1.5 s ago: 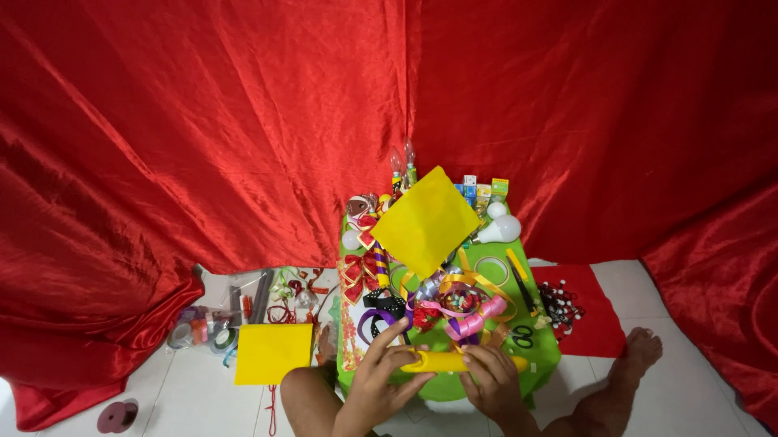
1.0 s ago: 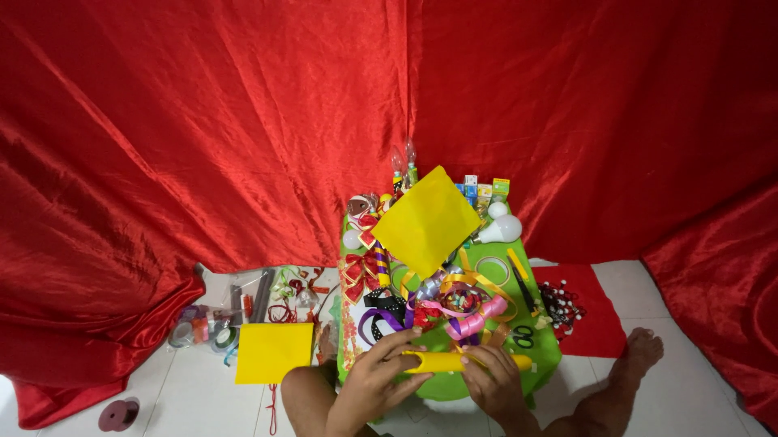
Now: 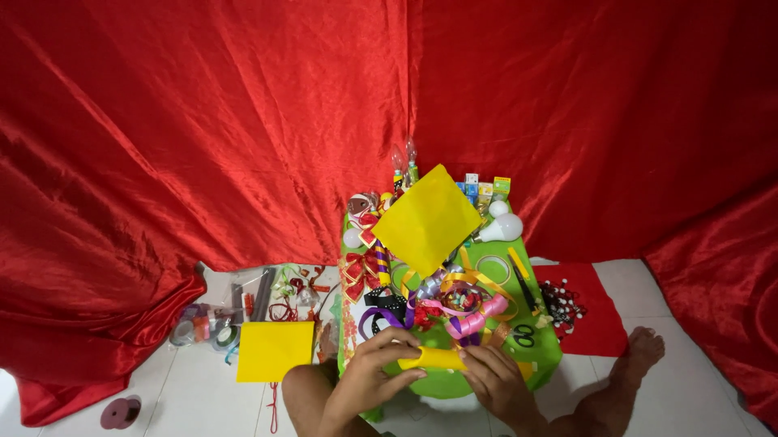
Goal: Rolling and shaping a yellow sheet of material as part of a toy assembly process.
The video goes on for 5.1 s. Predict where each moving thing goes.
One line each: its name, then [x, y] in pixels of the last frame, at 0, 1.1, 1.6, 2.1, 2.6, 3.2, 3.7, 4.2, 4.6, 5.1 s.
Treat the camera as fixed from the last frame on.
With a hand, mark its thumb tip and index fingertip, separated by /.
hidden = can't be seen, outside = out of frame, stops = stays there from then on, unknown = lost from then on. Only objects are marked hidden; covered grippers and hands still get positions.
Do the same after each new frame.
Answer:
rolled yellow felt tube: [462, 361] [457, 357] [458, 358] [459, 358] [460, 358] [442, 354] [422, 368] [441, 362] [451, 344] [461, 344]
left hand: [423, 378]/[420, 358] [441, 360]/[416, 348] [442, 365]/[416, 358] [443, 366]/[421, 353] [431, 368]/[406, 337] [433, 357]/[414, 336] [426, 354]/[420, 329] [448, 352]/[452, 332] [460, 344]/[464, 333] [472, 343]/[476, 330]
right hand: [464, 373]/[462, 353] [470, 361]/[471, 357] [468, 352]/[475, 358] [469, 348]/[475, 358] [475, 350]/[482, 356] [453, 379]/[462, 355] [423, 396]/[432, 357] [467, 331]/[470, 313] [473, 323]/[469, 311] [480, 313]/[479, 305]

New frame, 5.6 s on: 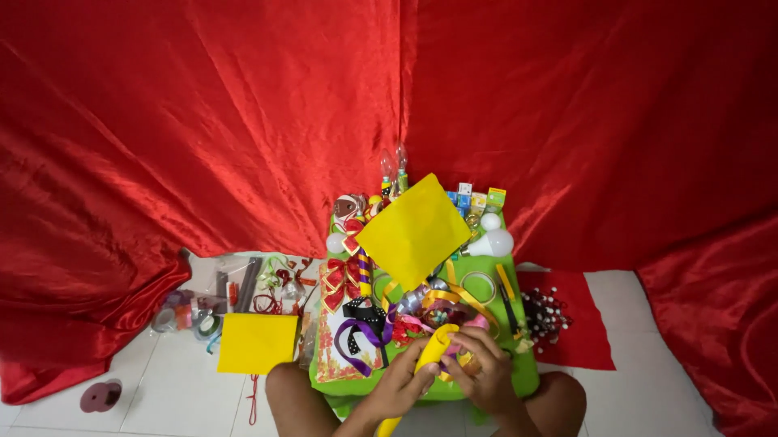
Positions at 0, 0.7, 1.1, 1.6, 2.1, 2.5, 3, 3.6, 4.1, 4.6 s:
rolled yellow felt tube: [418, 376] [405, 386] [402, 389] [401, 392] [399, 400] [396, 402] [402, 398] stops
left hand: [435, 368]/[441, 344] [422, 377]/[430, 357] [419, 380]/[429, 360] [418, 382]/[428, 369] [417, 390]/[426, 379] [416, 391]/[425, 383] [420, 394]/[433, 382] [414, 385]/[433, 372] [423, 389]/[439, 373] [424, 392]/[440, 380]
right hand: [444, 361]/[450, 337] [429, 368]/[436, 347] [423, 374]/[427, 357] [418, 377]/[432, 358] [433, 373]/[428, 362] [436, 385]/[433, 371] [432, 395]/[425, 374] [448, 382]/[447, 369] [441, 379]/[440, 370] [439, 393]/[442, 377]

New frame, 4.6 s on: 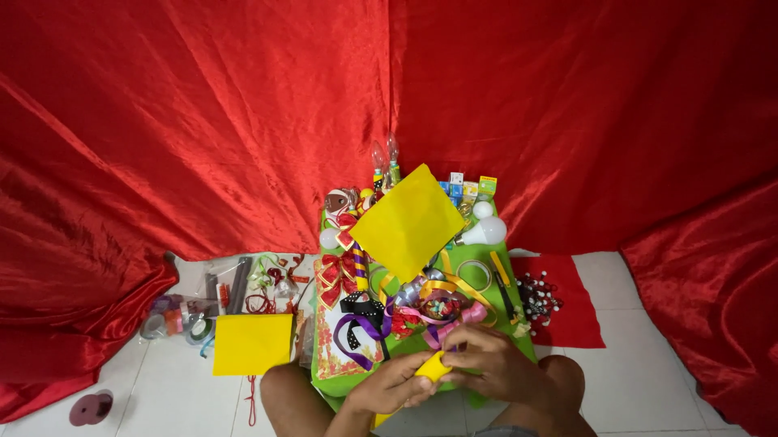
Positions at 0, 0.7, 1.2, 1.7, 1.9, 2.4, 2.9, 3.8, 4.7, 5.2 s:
rolled yellow felt tube: [412, 387] [405, 391] [403, 399] [399, 435] outside outside outside [413, 420] [448, 429] outside
left hand: [428, 383]/[443, 370] [413, 378]/[431, 373] [413, 387]/[430, 384] [410, 427]/[428, 423] outside/[432, 434] outside/[443, 425] outside/[441, 436] [427, 415]/[438, 392] outside/[410, 415] outside/[418, 432]
right hand: [444, 382]/[446, 366] [437, 379]/[433, 363] [438, 390]/[433, 374] [432, 431]/[425, 418] outside/[429, 433] outside/[447, 430] outside/[446, 431] [468, 416]/[469, 382] outside/[436, 416] outside

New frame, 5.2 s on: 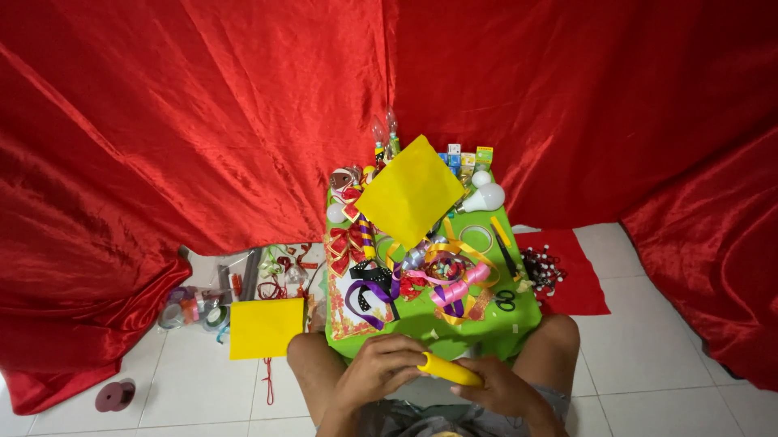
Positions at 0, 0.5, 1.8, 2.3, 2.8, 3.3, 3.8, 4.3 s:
rolled yellow felt tube: [462, 375] [455, 369] [373, 353] [366, 353] [361, 354] [353, 354] [360, 357] [368, 369]
flat yellow felt sheet: [410, 192] [410, 192] [410, 192] [409, 190] [408, 191] [554, 218] [526, 231] [412, 263]
left hand: [422, 373]/[423, 363] [420, 361]/[421, 344] [369, 344]/[371, 325] unknown
right hand: [457, 393]/[450, 379] [450, 386]/[445, 377] [395, 378]/[389, 368] [449, 221]/[453, 210] [453, 197]/[446, 189] [593, 194]/[580, 176] [547, 216]/[531, 193] [418, 250]/[410, 225]

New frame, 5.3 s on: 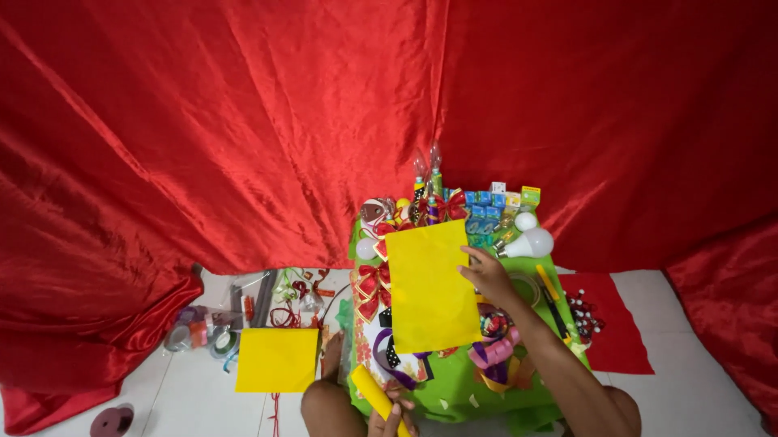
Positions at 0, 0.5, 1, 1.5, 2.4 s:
rolled yellow felt tube: [388, 410] [410, 404] [465, 390] [478, 397] outside
left hand: [396, 407]/[396, 392] [422, 405]/[421, 384] [474, 387]/[471, 368] [487, 399]/[491, 381] outside
right hand: [461, 271]/[463, 248] [502, 350]/[497, 350] unknown

